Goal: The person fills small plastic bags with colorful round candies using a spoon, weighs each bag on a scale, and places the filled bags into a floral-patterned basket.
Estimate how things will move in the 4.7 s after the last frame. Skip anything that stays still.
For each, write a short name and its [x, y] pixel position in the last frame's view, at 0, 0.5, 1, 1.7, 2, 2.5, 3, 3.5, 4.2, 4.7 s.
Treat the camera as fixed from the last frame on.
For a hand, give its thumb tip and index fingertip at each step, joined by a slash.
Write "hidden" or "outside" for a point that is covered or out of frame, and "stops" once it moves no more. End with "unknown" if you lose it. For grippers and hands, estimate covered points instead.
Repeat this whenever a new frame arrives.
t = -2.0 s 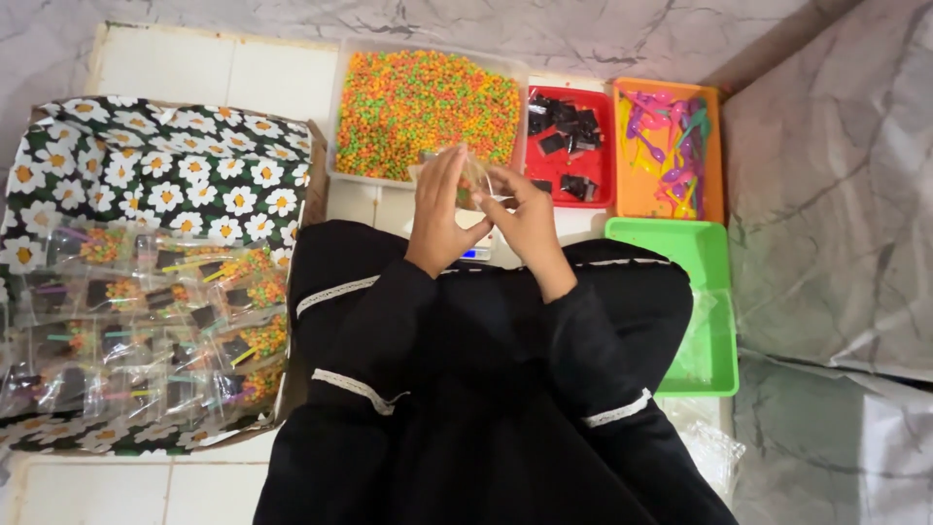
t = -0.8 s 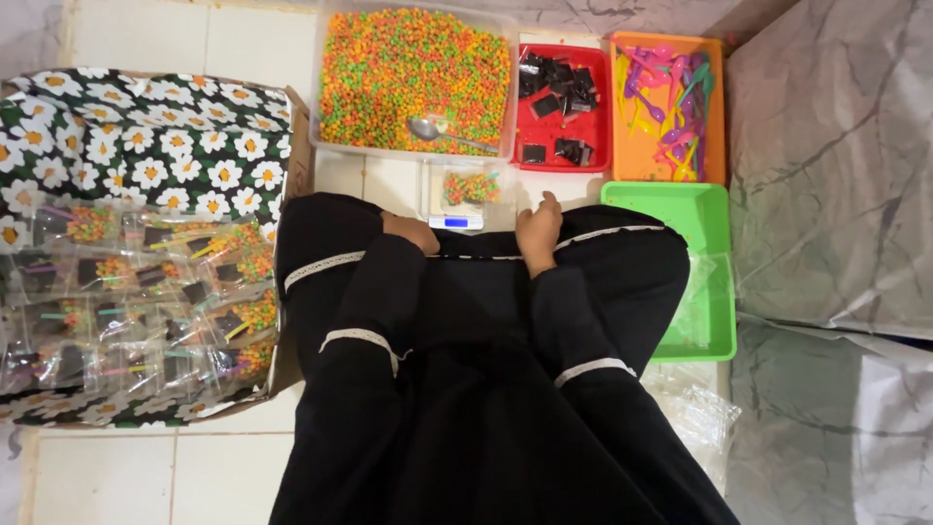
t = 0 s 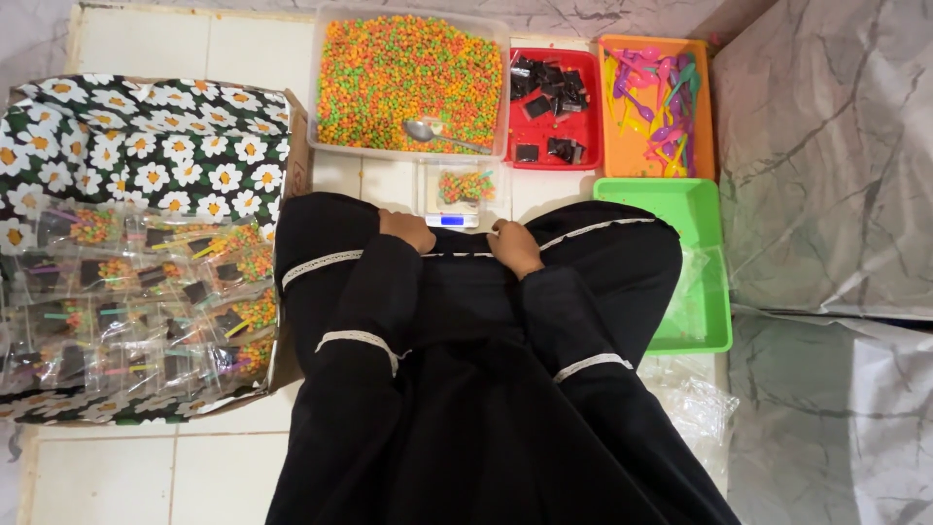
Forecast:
clear plastic candy bag: [468, 187] [468, 187] [467, 192] [373, 138] [365, 139] [376, 136] [388, 142] [424, 163] [472, 194] [478, 196]
small black packet: hidden hidden hidden hidden hidden [562, 153] [562, 153] [513, 169] [522, 181] [520, 193]
left hand: [427, 232]/[415, 238] [421, 219]/[415, 216] [471, 223]/[451, 155] [401, 154]/[353, 108] [398, 152]/[345, 111] [409, 147]/[359, 109] [414, 155]/[369, 112] [448, 187]/[418, 128] [484, 229]/[467, 160] [486, 224]/[481, 168]
right hand: [490, 234]/[495, 228] [501, 205]/[500, 194] [503, 210]/[492, 201] [604, 162]/[606, 158] [576, 154]/[578, 150] [518, 141]/[522, 125] [545, 142]/[552, 144] [517, 159]/[522, 150] [531, 175]/[528, 162] [525, 184]/[534, 173]

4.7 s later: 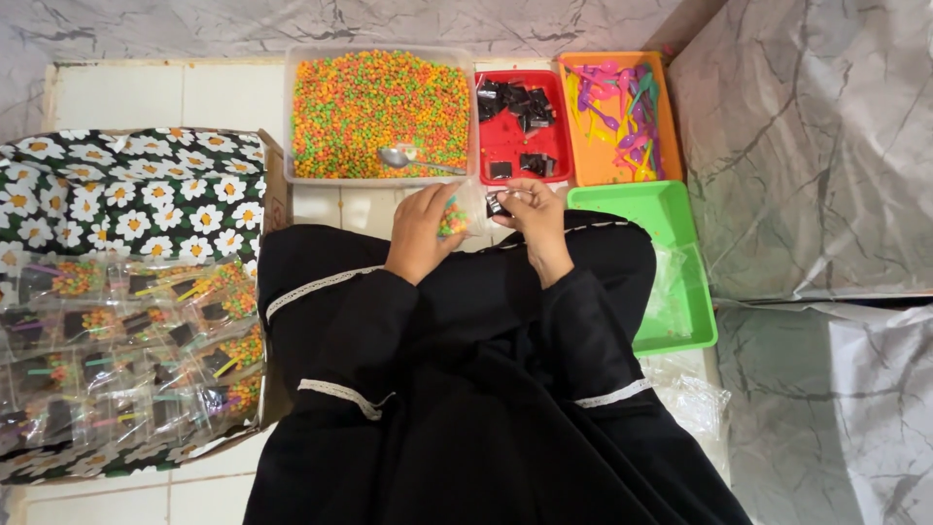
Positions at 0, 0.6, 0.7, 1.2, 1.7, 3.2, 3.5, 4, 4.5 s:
clear plastic candy bag: [458, 211] [464, 215] [463, 216] [463, 218] [467, 227] [461, 236] [448, 233] [387, 206] [204, 237]
small black packet: [497, 204] [468, 210] [464, 214] [463, 215] [468, 225] [465, 232] [455, 225] [388, 197] [182, 242]
left hand: [467, 237]/[457, 184] [469, 240]/[458, 185] [468, 241]/[458, 186] [466, 239]/[452, 184] [484, 257]/[465, 193] [472, 214]/[468, 209] [459, 203]/[456, 199] [391, 185]/[382, 170] [168, 241]/[166, 239]
right hand: [500, 195]/[509, 184] [491, 202]/[488, 192] [488, 201]/[482, 195] [490, 199]/[485, 194] [488, 210]/[485, 193] [477, 222]/[477, 223] [478, 220]/[475, 212] [517, 208]/[513, 210] [524, 211]/[521, 215]

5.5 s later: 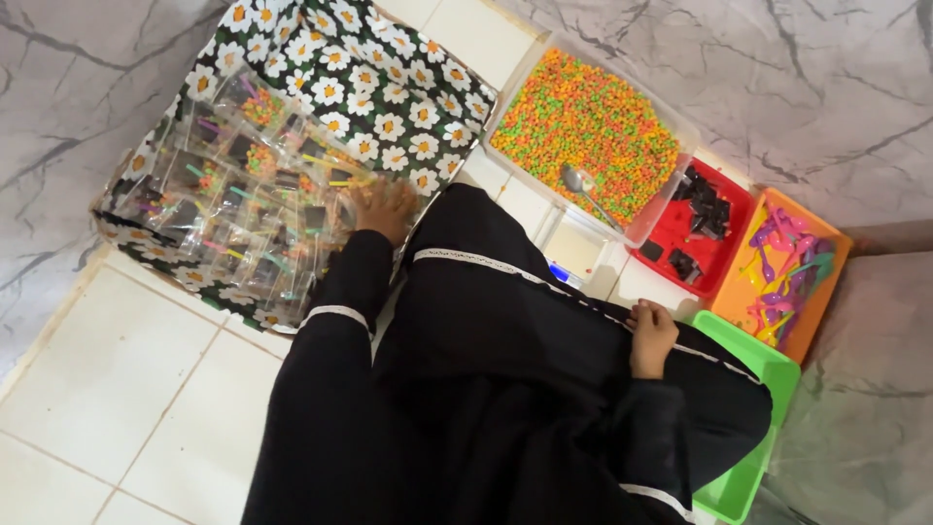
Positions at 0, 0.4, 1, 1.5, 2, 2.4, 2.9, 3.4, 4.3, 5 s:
clear plastic zip bag: hidden hidden hidden [704, 428] [733, 444] [826, 414] [695, 344] [680, 323] [640, 229] [645, 220]
left hand: [413, 224]/[415, 193] [438, 167]/[439, 152] [486, 180]/[477, 173] [472, 171]/[458, 164] [470, 171]/[458, 162] [502, 186]/[498, 176] [664, 377]/[744, 315] [651, 342]/[712, 294] [631, 254]/[658, 196] [639, 245]/[653, 188]
right hand: [643, 302]/[640, 300] [708, 329]/[707, 316] [687, 495]/[705, 476] [694, 443]/[690, 449] [720, 461]/[720, 465] [848, 444]/[850, 450] [711, 332]/[722, 328] [691, 335]/[704, 330] [765, 331]/[765, 337] [736, 309]/[738, 307]

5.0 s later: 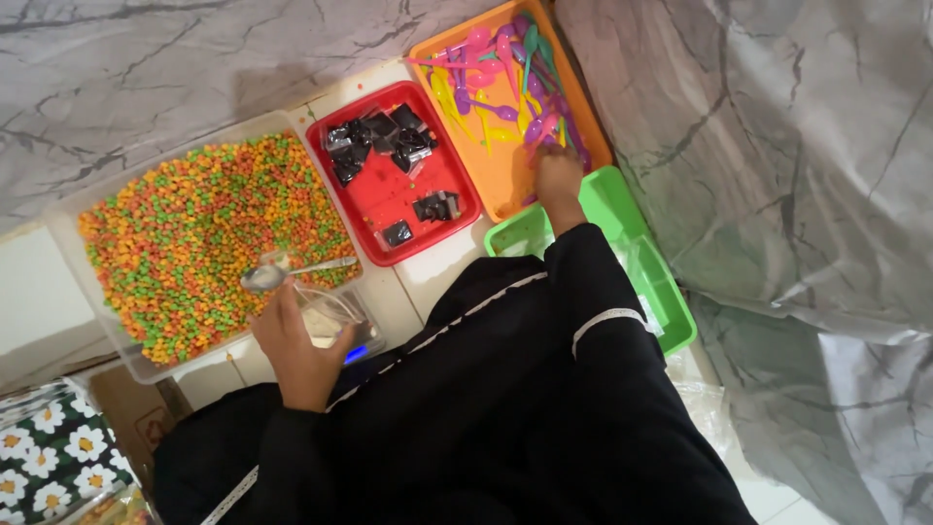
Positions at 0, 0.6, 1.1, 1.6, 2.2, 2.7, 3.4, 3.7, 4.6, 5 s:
clear plastic zip bag: [325, 315] [325, 339] [319, 399] [335, 434] [348, 432] [366, 438] [338, 432] [324, 400] [156, 391] [135, 391]
yellow plastic spoon: hidden [526, 164] [435, 271] [339, 471] [358, 454] [364, 441] [341, 434] [326, 412] [144, 398] hidden
metal spoon: [289, 273] [289, 273] [289, 273] [289, 273] [289, 273] [289, 273] [289, 273] [289, 273] [303, 266] [317, 255]
left hand: [359, 319]/[294, 279] [373, 343]/[297, 299] [360, 392]/[285, 357] [368, 443]/[301, 404] [380, 446]/[308, 399] [401, 444]/[346, 394] [381, 438]/[295, 403] [358, 406]/[279, 375] [215, 371]/[99, 383] [189, 372]/[81, 379]
right hand: [543, 157]/[544, 150] [560, 153]/[562, 150] [487, 258]/[488, 241] [390, 441]/[364, 457] [372, 441]/[361, 427] [363, 435]/[360, 423] [358, 422]/[350, 416] [364, 403]/[341, 395] [356, 249]/[355, 240] [365, 256]/[373, 237]

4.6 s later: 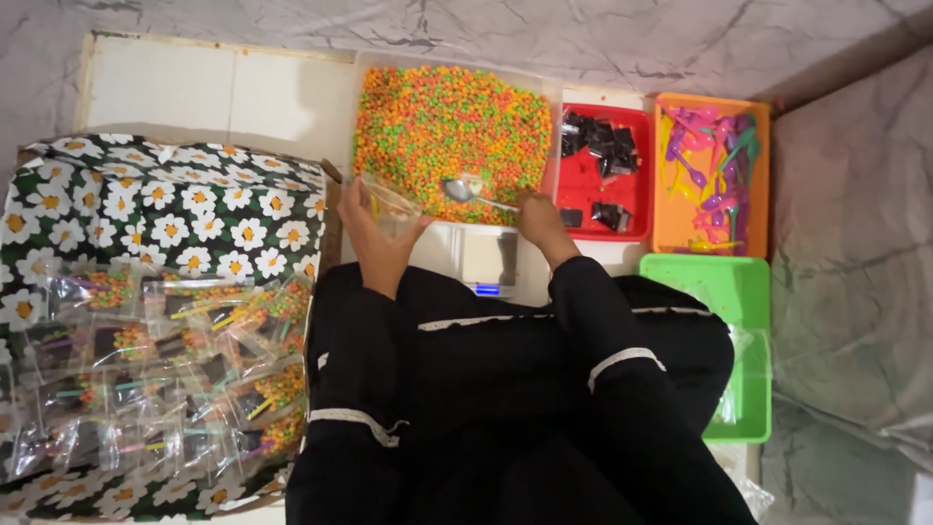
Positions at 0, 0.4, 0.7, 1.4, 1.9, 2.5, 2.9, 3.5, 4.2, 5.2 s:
clear plastic zip bag: [391, 209] [384, 198] [384, 200] [388, 199] [389, 200] [394, 199] [409, 202] [458, 190] [385, 204] [421, 198]
metal spoon: [478, 198] [479, 200] [471, 205] [469, 207] [468, 202] [482, 163] [477, 174] [521, 174] [548, 181] [495, 194]
left hand: [436, 221]/[359, 178] [427, 208]/[353, 167] [427, 210]/[354, 172] [430, 208]/[358, 171] [430, 211]/[358, 173] [427, 207]/[368, 170] [445, 216]/[382, 166] [479, 209]/[447, 158] [424, 212]/[368, 176] [442, 211]/[407, 169]
right hand: [518, 211]/[519, 205] [509, 223]/[520, 213] [510, 216]/[516, 212] [506, 214]/[509, 211] [504, 214]/[504, 211] [515, 166]/[508, 167] [520, 167]/[516, 175] [581, 155]/[568, 160] [574, 185]/[574, 180] [533, 189]/[529, 193]

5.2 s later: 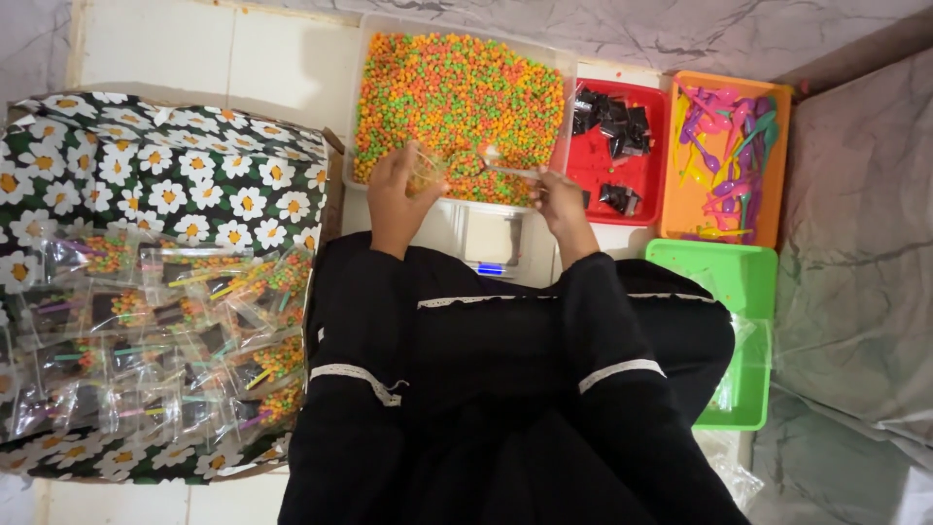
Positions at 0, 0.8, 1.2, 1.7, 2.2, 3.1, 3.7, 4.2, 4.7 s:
clear plastic zip bag: [424, 171] [432, 177] [408, 167] [411, 168] [427, 175] [394, 172] [473, 200] [528, 232] [533, 223]
metal spoon: [501, 169] [464, 162] [519, 163] [477, 182] [498, 163] [521, 178] [504, 188] stops
left hand: [446, 185]/[411, 138] [455, 197]/[411, 140] [429, 170]/[384, 134] [432, 175]/[389, 138] [448, 194]/[408, 146] [412, 174]/[367, 132] [506, 222]/[450, 148] [545, 258]/[502, 195] [466, 296]/[455, 282]
right hand: [541, 166]/[536, 170] [510, 165]/[504, 156] [554, 172]/[549, 171] [503, 177]/[499, 181] [547, 167]/[539, 166] [564, 186]/[554, 188] [590, 178]/[577, 178] [563, 225]/[566, 208] [576, 239]/[580, 228]

